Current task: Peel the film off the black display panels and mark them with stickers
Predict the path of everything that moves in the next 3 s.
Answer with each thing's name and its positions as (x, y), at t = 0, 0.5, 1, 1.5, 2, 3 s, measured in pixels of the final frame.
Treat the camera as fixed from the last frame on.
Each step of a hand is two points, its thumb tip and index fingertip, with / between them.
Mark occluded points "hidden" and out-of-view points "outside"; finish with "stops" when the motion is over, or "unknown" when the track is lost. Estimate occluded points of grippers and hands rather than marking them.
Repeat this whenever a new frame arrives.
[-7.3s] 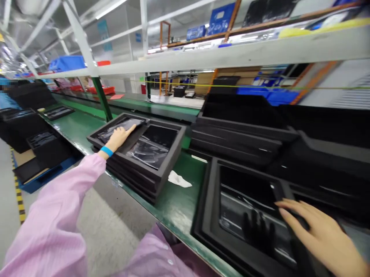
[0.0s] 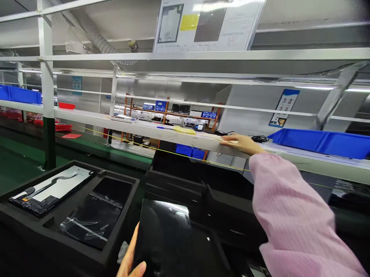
black display panel: (171, 242) outside outside outside outside (185, 268)
cream sheet of red stickers: hidden (195, 205) (177, 232) (170, 231) (177, 231) (152, 219)
left hand: (145, 259)/(141, 223) (187, 264)/(190, 256) outside outside outside outside
right hand: (224, 140)/(227, 139) (208, 238)/(193, 238) outside outside outside outside

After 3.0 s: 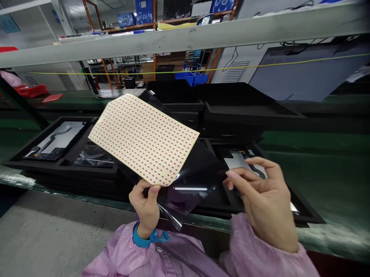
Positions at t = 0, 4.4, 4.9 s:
black display panel: (176, 162) hidden (185, 91)
cream sheet of red stickers: (143, 138) (181, 121) (181, 121)

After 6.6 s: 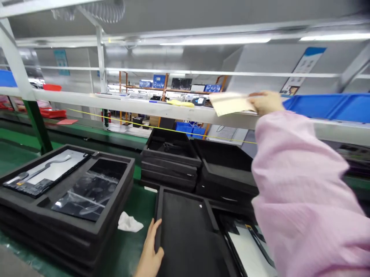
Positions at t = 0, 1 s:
black display panel: (250, 248) (259, 276)

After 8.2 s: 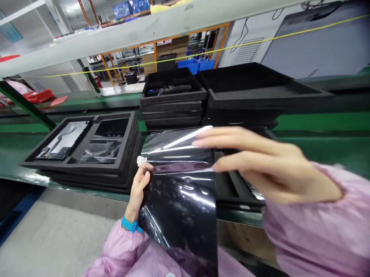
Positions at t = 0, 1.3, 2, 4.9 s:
black display panel: (180, 196) (181, 190) (191, 190) hidden
left hand: (148, 171)/(152, 170) (152, 164)/(151, 151) (154, 161)/(156, 149) unknown
right hand: (220, 183)/(210, 176) (195, 146)/(197, 152) (195, 136)/(200, 141) unknown

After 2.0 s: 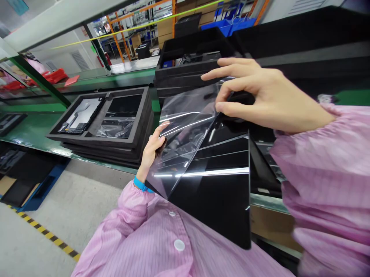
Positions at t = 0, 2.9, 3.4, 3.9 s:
black display panel: (202, 162) hidden (106, 100) hidden

